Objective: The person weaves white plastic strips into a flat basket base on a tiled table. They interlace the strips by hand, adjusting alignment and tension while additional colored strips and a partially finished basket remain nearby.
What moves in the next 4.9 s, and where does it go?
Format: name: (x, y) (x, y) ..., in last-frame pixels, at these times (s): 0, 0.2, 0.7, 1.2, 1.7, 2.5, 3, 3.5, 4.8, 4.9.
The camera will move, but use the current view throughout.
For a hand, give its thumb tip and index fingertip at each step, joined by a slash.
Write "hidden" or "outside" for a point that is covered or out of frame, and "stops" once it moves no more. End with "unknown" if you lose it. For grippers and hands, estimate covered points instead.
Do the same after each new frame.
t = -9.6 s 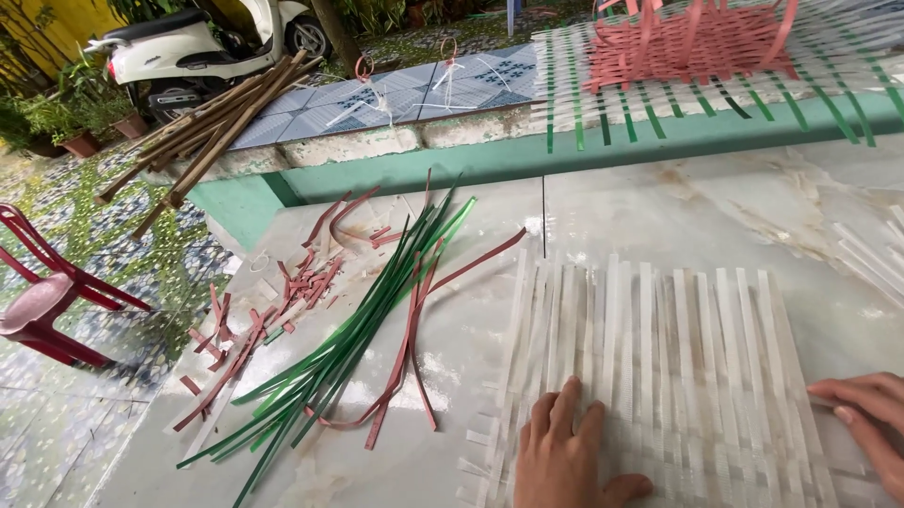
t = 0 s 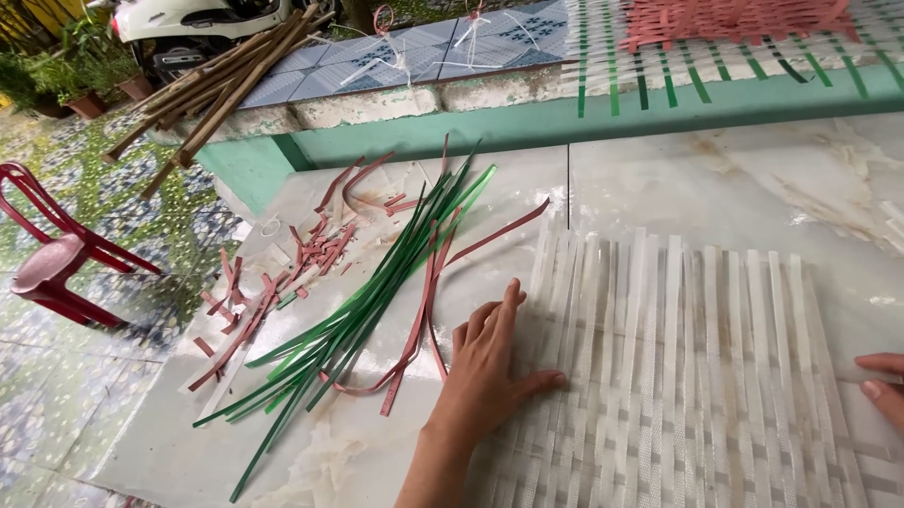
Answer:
left hand: (562, 376)/(513, 284) (569, 379)/(513, 286) (571, 374)/(521, 293) (569, 372)/(524, 297) (568, 372)/(527, 305) (568, 375)/(498, 292) (567, 375)/(512, 298) (619, 394)/(604, 340) (665, 397)/(627, 379) (667, 397)/(628, 382)
right hand: (868, 381)/(860, 362) (861, 382)/(850, 365) (871, 400)/(863, 379) (824, 474)/(856, 394) (827, 471)/(872, 387) (832, 467)/(860, 391) (826, 471)/(856, 396) (862, 441)/(892, 368) (677, 432)/(707, 394) (677, 432)/(707, 392)

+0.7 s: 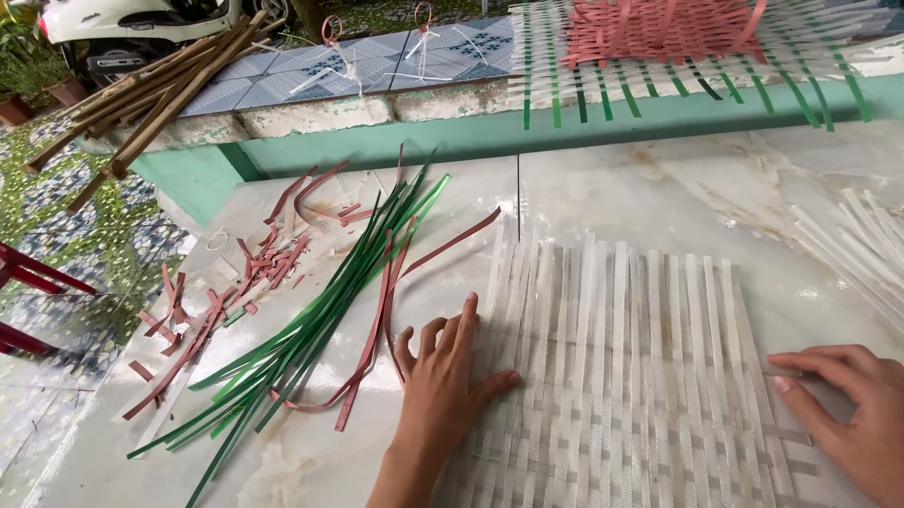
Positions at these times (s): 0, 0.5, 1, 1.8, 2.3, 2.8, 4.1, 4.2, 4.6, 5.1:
left hand: (521, 374)/(472, 298) (519, 372)/(475, 302) (518, 372)/(478, 309) (519, 375)/(449, 297) (518, 374)/(463, 303) (564, 389)/(549, 339) (606, 389)/(571, 374) (607, 389)/(572, 377) (601, 390)/(567, 371) (601, 389)/(565, 379)
right hand: (780, 379)/(773, 361) (745, 449)/(768, 375) (748, 446)/(781, 368) (751, 442)/(770, 372) (746, 446)/(767, 377) (772, 416)/(793, 350) (618, 421)/(643, 384) (618, 422)/(644, 382) (619, 428)/(666, 369) (666, 430)/(743, 345)

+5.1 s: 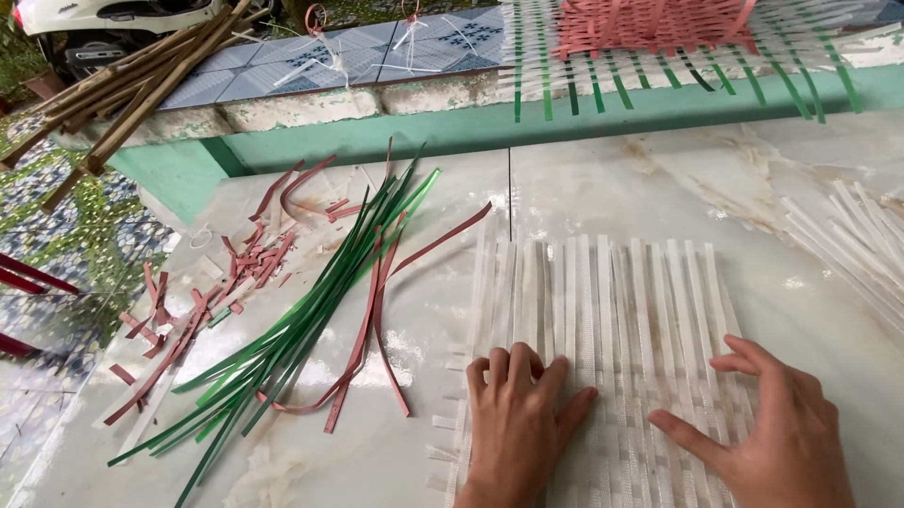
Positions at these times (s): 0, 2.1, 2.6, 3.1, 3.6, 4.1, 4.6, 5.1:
white woven plastic basket base: (607, 381) (608, 362) (591, 354) (571, 346) (562, 344) stops
left hand: (593, 386)/(557, 377) (594, 397)/(557, 366) (478, 359)/(469, 333) (481, 404)/(463, 371) (480, 397)/(448, 352) (479, 403)/(455, 367) (472, 406)/(452, 374) (477, 398)/(451, 389)

